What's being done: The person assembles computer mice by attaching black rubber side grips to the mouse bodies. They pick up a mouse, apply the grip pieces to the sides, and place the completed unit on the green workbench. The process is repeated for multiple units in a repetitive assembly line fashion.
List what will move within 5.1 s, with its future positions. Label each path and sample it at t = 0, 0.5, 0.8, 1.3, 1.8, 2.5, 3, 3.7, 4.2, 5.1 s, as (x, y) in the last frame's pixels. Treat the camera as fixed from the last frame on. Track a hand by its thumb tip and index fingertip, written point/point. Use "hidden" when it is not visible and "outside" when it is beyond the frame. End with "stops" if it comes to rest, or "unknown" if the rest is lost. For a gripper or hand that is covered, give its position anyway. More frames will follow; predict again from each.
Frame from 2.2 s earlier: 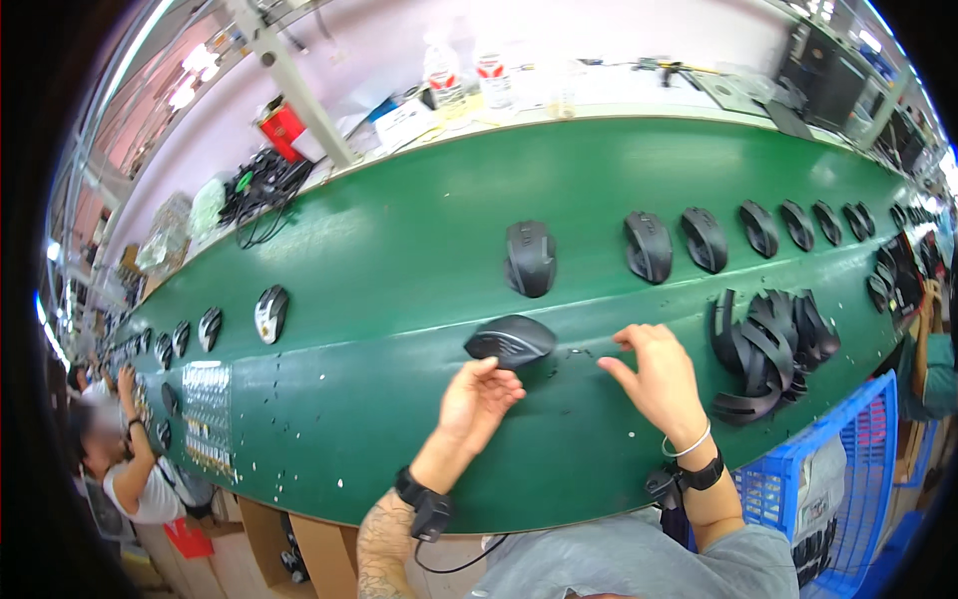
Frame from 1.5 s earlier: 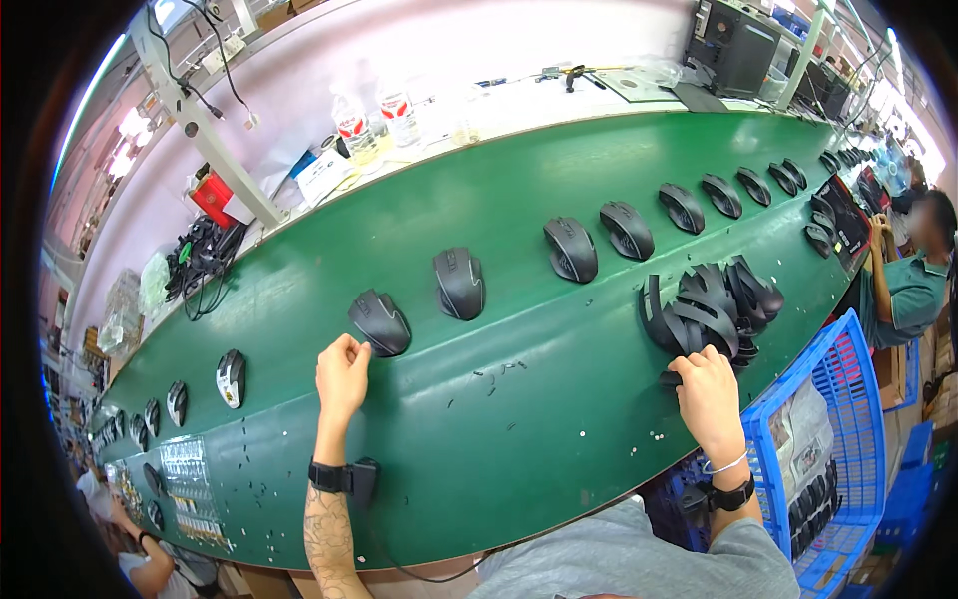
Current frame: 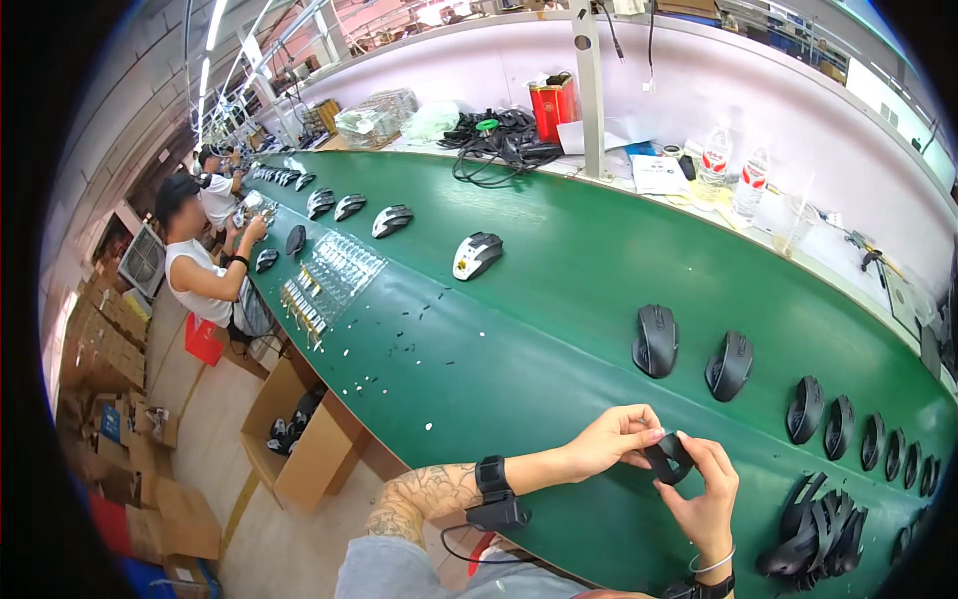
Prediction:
black and white mouse body: (477, 255) (489, 248) (495, 245) (615, 371) (645, 414) (663, 437) (661, 420) (665, 427) (685, 428) (688, 420)
black forked mouse cover: (669, 457) (682, 445) (689, 446) (692, 438) (680, 439) (671, 434) (668, 417) (669, 424) (688, 420) (691, 415)
left hand: (659, 429)/(659, 439) (516, 265)/(495, 236) (498, 262)/(474, 238) (612, 361)/(605, 351) (618, 397)/(638, 397) (657, 468)/(640, 421) (637, 438)/(632, 397) (602, 387)/(630, 404) (626, 423)/(650, 451) (642, 441)/(645, 462)
right hand: (663, 483)/(682, 437) (664, 470)/(676, 439) (664, 472)/(674, 443) (665, 469)/(678, 441) (653, 474)/(692, 438) (641, 479)/(674, 443) (663, 462)/(660, 472) (679, 450)/(666, 449) (699, 444)/(677, 444) (695, 447)/(679, 444)

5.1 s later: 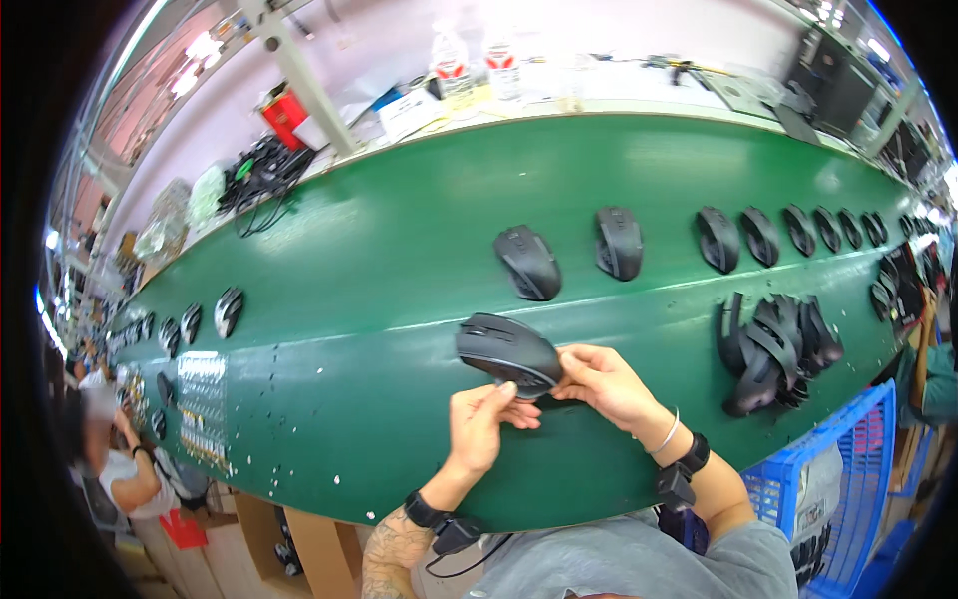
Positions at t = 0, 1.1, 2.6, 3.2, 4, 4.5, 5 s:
black and white mouse body: (509, 355) (433, 286) stops
black and white mouse body: (228, 311) (228, 311) (228, 311) (241, 303) (402, 335) (463, 362) (507, 376)
black forked mouse cover: (512, 346) (435, 281) stops
black forked mouse cover: hidden (680, 322) (547, 371) (554, 360) (540, 377) (557, 358) (530, 371)
left hand: (507, 382)/(529, 397) (441, 304)/(427, 318) (512, 353)/(523, 356) (255, 311)/(220, 306) (380, 318)/(414, 307) (447, 341)/(473, 333) (497, 374)/(499, 354)
right hand: (570, 354)/(553, 359) (691, 330)/(705, 266) (555, 398)/(552, 342) (561, 383)/(550, 364) (556, 399)/(534, 384) (561, 389)/(560, 341) (532, 415)/(550, 355)

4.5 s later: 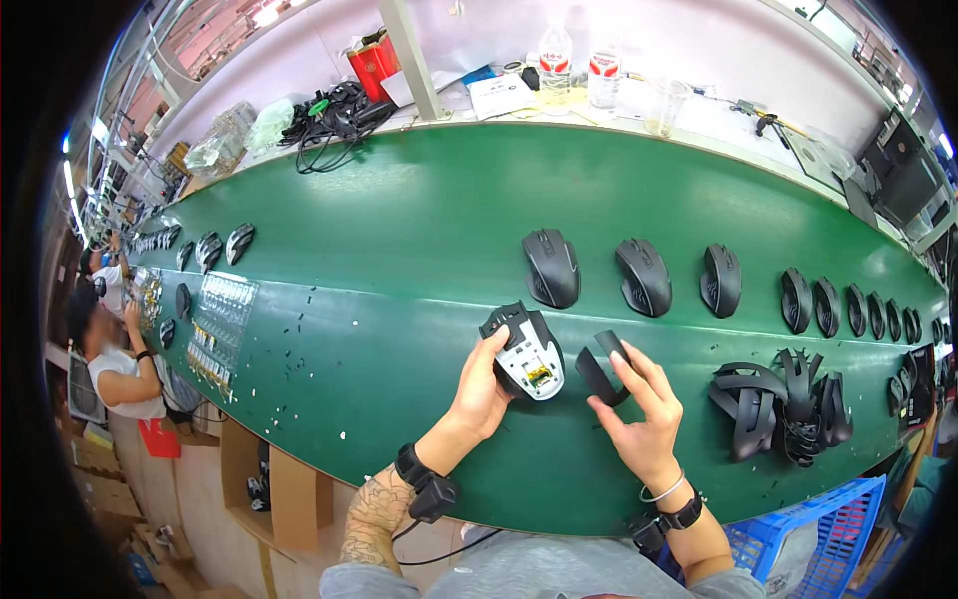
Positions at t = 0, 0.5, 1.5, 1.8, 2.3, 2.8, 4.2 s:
black and white mouse body: (524, 352) (565, 376) (551, 370) (552, 369) (560, 375) (574, 367) (563, 364)
black forked mouse cover: (605, 370) (574, 375) (560, 365) (561, 363) (566, 367) (576, 356) (566, 354)
left hand: (500, 327)/(525, 325) (541, 371)/(546, 352) (555, 387)/(529, 337) (550, 384)/(535, 346) (494, 342)/(529, 353) (522, 380)/(567, 394) (567, 395)/(571, 429)
right hand: (598, 400)/(613, 355) (565, 419)/(600, 366) (594, 386)/(593, 397) (595, 381)/(591, 396) (606, 377)/(598, 399) (625, 364)/(601, 391) (600, 379)/(584, 388)

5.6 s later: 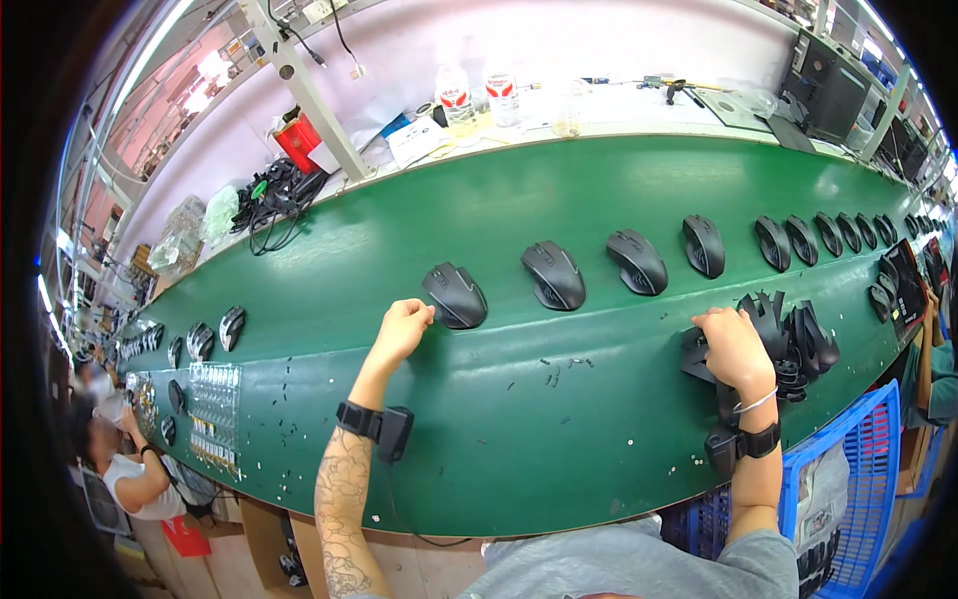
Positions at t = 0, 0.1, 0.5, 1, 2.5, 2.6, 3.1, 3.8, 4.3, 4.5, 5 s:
black and white mouse body: (232, 328) (232, 328) (232, 328) (232, 328) (232, 328) (232, 328) (232, 328) (252, 311) (265, 308) (281, 297) (364, 317)
black forked mouse cover: (702, 343) (703, 341) (701, 339) (604, 356) (504, 382) (504, 382) (512, 377) (548, 357) (549, 362) (551, 363) (560, 366)
left hand: (435, 307)/(429, 325) (445, 312)/(439, 325) (510, 377)/(507, 384) (531, 394)/(536, 386) (480, 378)/(501, 382) (480, 378)/(501, 382) (482, 376)/(506, 377) (271, 318)/(240, 310) (276, 320)/(250, 313) (287, 317)/(265, 301) (361, 333)/(353, 307)
right hand: (715, 344)/(700, 326) (718, 337)/(703, 322) (714, 336)/(702, 320) (620, 357)/(606, 327) (528, 415)/(508, 381) (529, 414)/(509, 381) (538, 403)/(521, 375) (567, 383)/(567, 326) (564, 400)/(564, 335) stops

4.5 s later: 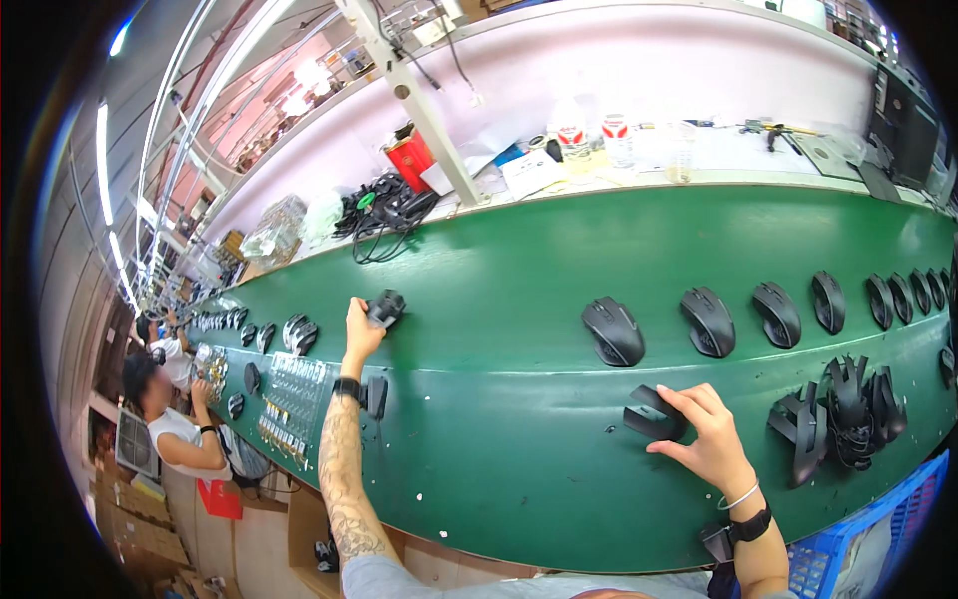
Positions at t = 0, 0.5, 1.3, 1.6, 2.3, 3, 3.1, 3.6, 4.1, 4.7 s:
black and white mouse body: (385, 308) (478, 345) (597, 408) (589, 406) (606, 421) (605, 417) (606, 417) (617, 421) (635, 414) (638, 407)
black forked mouse cover: (656, 413) (672, 422) (672, 390) (640, 404) (614, 419) (612, 413) (613, 414) (621, 415) (636, 406) (640, 401)
left hand: (387, 327)/(367, 309) (466, 356)/(461, 330) (597, 443)/(600, 398) (606, 449)/(593, 397) (634, 457)/(601, 414) (613, 453)/(584, 409) (612, 452)/(587, 408) (551, 414)/(590, 415) (562, 425)/(625, 436) (616, 433)/(626, 452)
right hand: (655, 449)/(664, 388) (657, 446)/(667, 389) (664, 430)/(695, 376) (645, 449)/(674, 399) (620, 469)/(637, 420) (644, 441)/(647, 442) (644, 440)/(648, 442) (656, 429)/(650, 433) (679, 407)/(659, 428) (678, 414)/(677, 409)

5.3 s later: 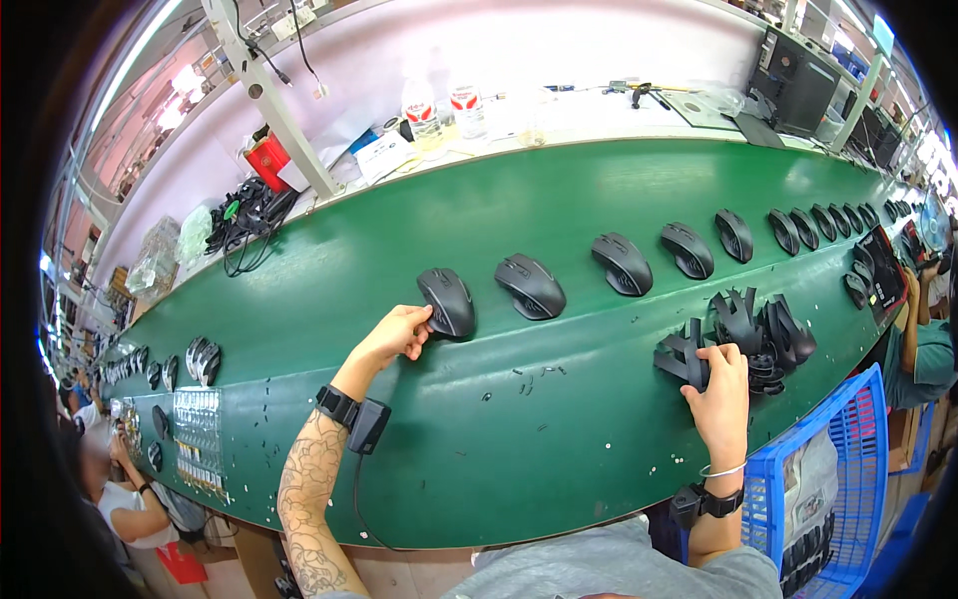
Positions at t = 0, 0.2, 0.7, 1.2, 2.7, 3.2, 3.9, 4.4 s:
black forked mouse cover: (683, 359) (682, 360) (697, 360) (703, 354) (500, 403) (501, 399) (495, 398) (493, 398)
left hand: (430, 307)/(429, 331) (434, 328)/(422, 345) (510, 412)/(496, 427) (512, 419)/(508, 427) (464, 408)/(488, 407) (455, 403)/(487, 400) (447, 396)/(479, 401) (444, 395)/(476, 401)
right hand: (690, 394)/(706, 355) (692, 391)/(707, 349) (702, 391)/(724, 343) (701, 381)/(719, 326) (510, 430)/(485, 404) (510, 426)/(489, 399) (506, 425)/(504, 402) (510, 426)/(501, 401)

